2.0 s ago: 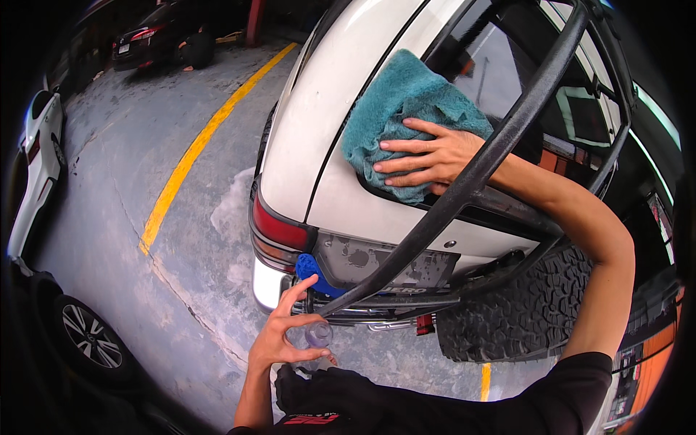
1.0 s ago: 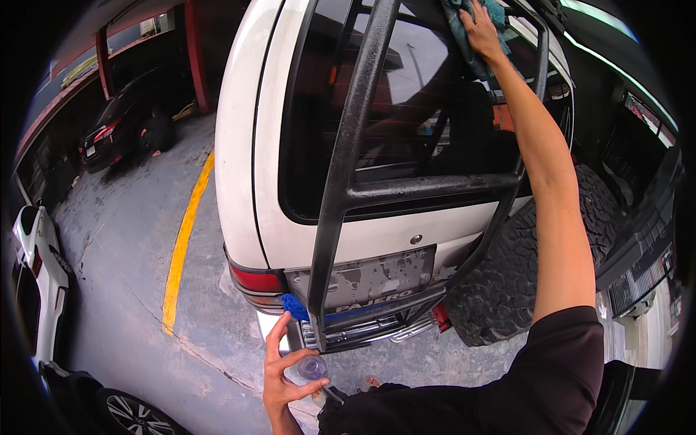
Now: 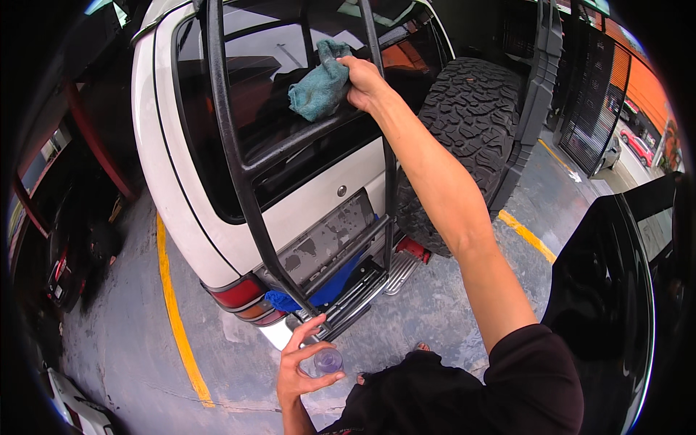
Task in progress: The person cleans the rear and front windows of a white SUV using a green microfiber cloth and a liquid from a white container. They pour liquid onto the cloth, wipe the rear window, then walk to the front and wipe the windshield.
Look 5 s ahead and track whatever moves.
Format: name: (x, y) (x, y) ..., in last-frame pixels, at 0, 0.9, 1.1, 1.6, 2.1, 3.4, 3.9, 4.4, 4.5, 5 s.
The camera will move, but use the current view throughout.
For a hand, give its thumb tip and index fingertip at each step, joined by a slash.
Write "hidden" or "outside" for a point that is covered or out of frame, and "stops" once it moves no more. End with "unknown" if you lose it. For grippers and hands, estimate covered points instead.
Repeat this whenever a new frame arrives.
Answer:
green microfiber cloth: (320, 84) (537, 283) (543, 270) (536, 213) (521, 191) (483, 180) (486, 171) (466, 139) (461, 138) (426, 114)
small clear bottle with purple cap: (328, 361) (521, 297) (534, 278) (534, 215) (523, 202) (493, 181) (496, 170) (472, 142) (467, 140) (432, 116)
white cut-open plastic container: hidden (475, 216) (475, 216) (475, 216) (475, 216) (475, 216) (482, 208) (513, 156) (515, 153) (471, 117)
left hand: (344, 375)/(335, 349) (522, 310)/(528, 289) (536, 289)/(538, 271) (540, 224)/(536, 214) (528, 205)/(521, 198) (499, 184)/(490, 179) (500, 170)/(493, 170) (476, 141)/(470, 142) (471, 139)/(464, 141) (435, 114)/(428, 117)
right hand: (338, 58)/(328, 62) (554, 278)/(544, 263) (559, 266)/(550, 252) (537, 213)/(527, 210) (516, 192)/(510, 193) (485, 218)/(481, 218) (490, 212)/(490, 214) (515, 161)/(516, 161) (517, 158)/(518, 157) (483, 135)/(485, 135)

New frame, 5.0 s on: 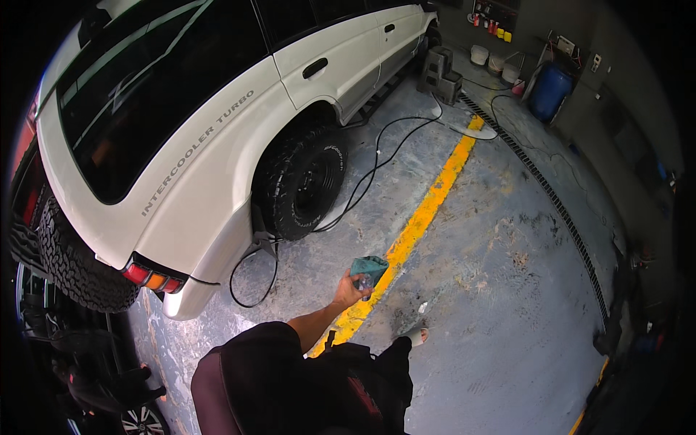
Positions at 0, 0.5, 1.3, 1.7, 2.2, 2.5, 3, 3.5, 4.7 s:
green microfiber cloth: (370, 269) (397, 246) (497, 141) (505, 128) (518, 99) (519, 97) (517, 90) (528, 87) (570, 160)
small clear bottle with purple cap: (364, 285) (399, 259) (500, 150) (509, 135) (521, 105) (523, 102) (521, 94) (534, 93) (572, 159)
white cut-open plastic container: (459, 392) (548, 285) (561, 237) (578, 155) (583, 134) (573, 88) (559, 75) (561, 85) hidden
left hand: (372, 291)/(364, 275) (409, 258)/(386, 252) (504, 150)/(491, 142) (513, 134)/(500, 129) (524, 104)/(514, 100) (525, 100)/(516, 99) (523, 92)/(516, 93) (534, 90)/(530, 92) (571, 154)/(571, 162)
right hand: (403, 413)/(409, 418) (542, 294)/(546, 298) (558, 239)/(558, 242) (574, 158)/(576, 163) (580, 132)/(581, 136) (575, 89)/(576, 91) (566, 75)/(566, 76) (564, 81)/(566, 81) (543, 79)/(544, 78)

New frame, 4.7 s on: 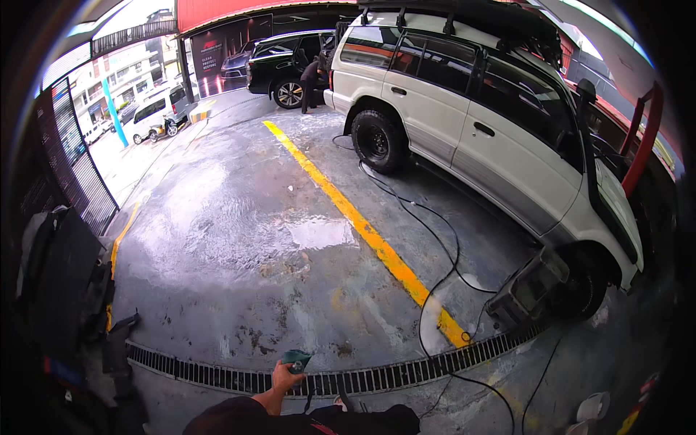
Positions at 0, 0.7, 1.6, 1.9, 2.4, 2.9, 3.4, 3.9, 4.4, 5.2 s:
green microfiber cloth: (296, 359) (243, 299) (224, 190) (230, 167) (231, 140) (243, 121) (258, 113) (269, 97) stops
small clear bottle with purple cap: (296, 369) (252, 311) (228, 195) (233, 171) (233, 143) (244, 125) (258, 115) (269, 100) stops
white cut-open plastic container: hidden (420, 281) (326, 172) (314, 144) (300, 110) (296, 99) (299, 89) (335, 49) (345, 37) (308, 70)
left hand: (305, 377)/(293, 366) (259, 304)/(245, 308) (233, 191)/(224, 197) (236, 167)/(228, 172) (236, 141)/(229, 143) (248, 122)/(240, 124) (260, 113)/(255, 115) (270, 99)/(266, 99) (269, 102)/(264, 101) (271, 101)/(269, 100)
right hand: outside (416, 280)/(423, 282) (323, 172)/(327, 173) (311, 145)/(313, 146) (298, 111)/(300, 112) (293, 99)/(296, 100) (297, 89)/(300, 90) (337, 43)/(338, 43) (344, 32)/(345, 33) (315, 65)/(315, 65)

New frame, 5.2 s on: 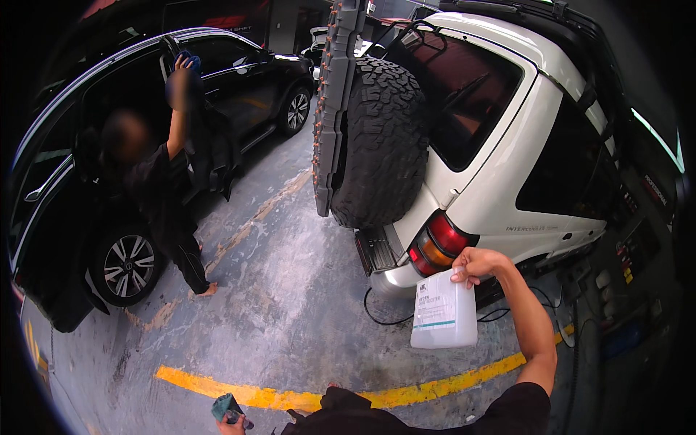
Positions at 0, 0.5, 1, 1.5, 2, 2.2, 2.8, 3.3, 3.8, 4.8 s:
green microfiber cloth: (225, 407) (222, 400) (216, 417) (201, 344) (221, 287) (246, 249) (266, 183) (265, 161) (251, 140) (273, 132)
small clear bottle with purple cap: (239, 420) (239, 411) (231, 426) (207, 360) (225, 300) (247, 261) (268, 191) (265, 169) (250, 146) (267, 136)
white cut-open plastic container: (445, 311) (465, 78) (479, 176) (385, 342) (327, 274) (306, 227) (287, 162) (296, 138) (299, 122) (322, 72)
left hand: (242, 418)/(225, 415) (240, 408)/(217, 410) (233, 420)/(215, 425) (214, 362)/(202, 356) (232, 302)/(222, 296) (254, 263)/(243, 258) (274, 191)/(265, 189) (269, 168)/(262, 167) (252, 145)/(251, 142) (269, 136)/(269, 134)
right hand: (454, 275)/(465, 275) (473, 60)/(480, 67) (500, 159)/(505, 165) (398, 335)/(404, 340) (326, 281)/(331, 280) (305, 237)/(310, 239) (282, 165)/(286, 168) (290, 138)/(294, 141) (295, 121)/(298, 123) (318, 74)/(318, 75)

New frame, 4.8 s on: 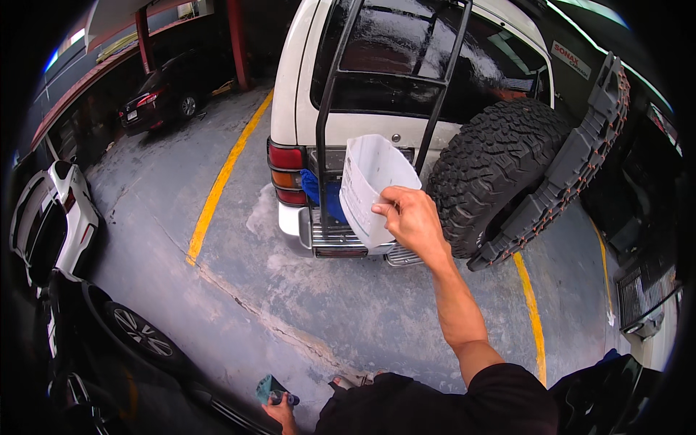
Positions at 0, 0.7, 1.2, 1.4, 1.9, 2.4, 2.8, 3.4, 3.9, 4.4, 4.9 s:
green microfiber cloth: (269, 388) (282, 396) (275, 391) (276, 399) (278, 396) (272, 386) (275, 391) (269, 383) (233, 360) (194, 310) (166, 244)
small clear bottle with purple cap: (284, 398) (296, 405) (289, 400) (292, 408) (294, 405) (286, 396) (288, 402) (282, 394) (240, 355) (206, 316) (172, 251)
white cut-open plastic container: (376, 190) (394, 181) (413, 160) (373, 246) (414, 242) (446, 213) (408, 294) (401, 311) (287, 272) (236, 223) (278, 241)
left hand: (289, 394)/(272, 396) (292, 400)/(281, 399) (290, 397)/(282, 394) (293, 402)/(282, 402) (299, 400)/(285, 405) (291, 392)/(277, 396) (293, 396)/(277, 400) (287, 391)/(264, 394) (243, 363)/(232, 366) (202, 311)/(203, 320) (174, 246)/(163, 251)
right hand: (378, 207)/(387, 206) (404, 147)/(408, 156) (406, 165)/(413, 166) (374, 261)/(380, 260) (436, 203)/(440, 213) (460, 184)/(467, 192) (421, 286)/(424, 288) (401, 310)/(408, 308) (285, 275)/(290, 275) (237, 225)/(241, 227) (272, 239)/(279, 240)

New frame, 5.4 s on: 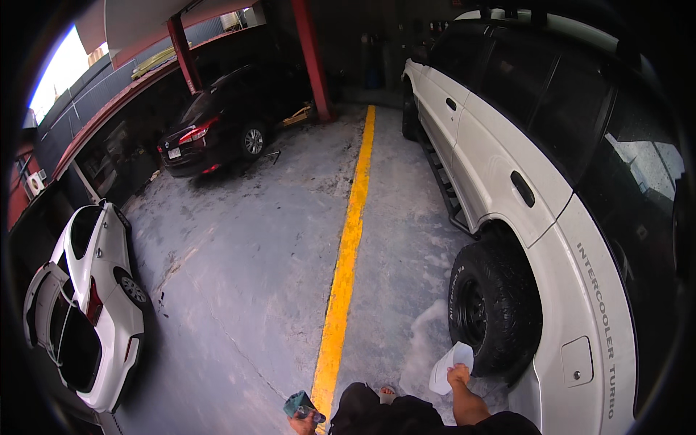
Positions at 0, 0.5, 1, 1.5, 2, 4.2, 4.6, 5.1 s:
green microfiber cloth: (299, 405) (289, 304) (301, 220) (319, 183) (330, 142) (355, 82) (360, 65) (363, 63)
small clear bottle with purple cap: (312, 415) (298, 315) (308, 227) (324, 189) (333, 146) (354, 84) (356, 65) (358, 62)
white cut-open plastic container: (450, 368) (430, 288) (433, 264) (410, 166) (418, 156) hidden (415, 49) (415, 49)
left hand: (314, 410)/(293, 411) (303, 310)/(289, 313) (312, 224)/(297, 225) (328, 183)/(318, 189) (337, 144)/(330, 147) (356, 84)/(353, 84) (356, 66)/(357, 65) (358, 63)/(360, 62)
right hand: (449, 370)/(455, 367) (425, 287)/(431, 287) (430, 254)/(435, 256) (407, 162)/(410, 163) (414, 149)/(416, 150) (395, 57)/(399, 55) (361, 67)/(363, 67) (367, 64)/(366, 65)

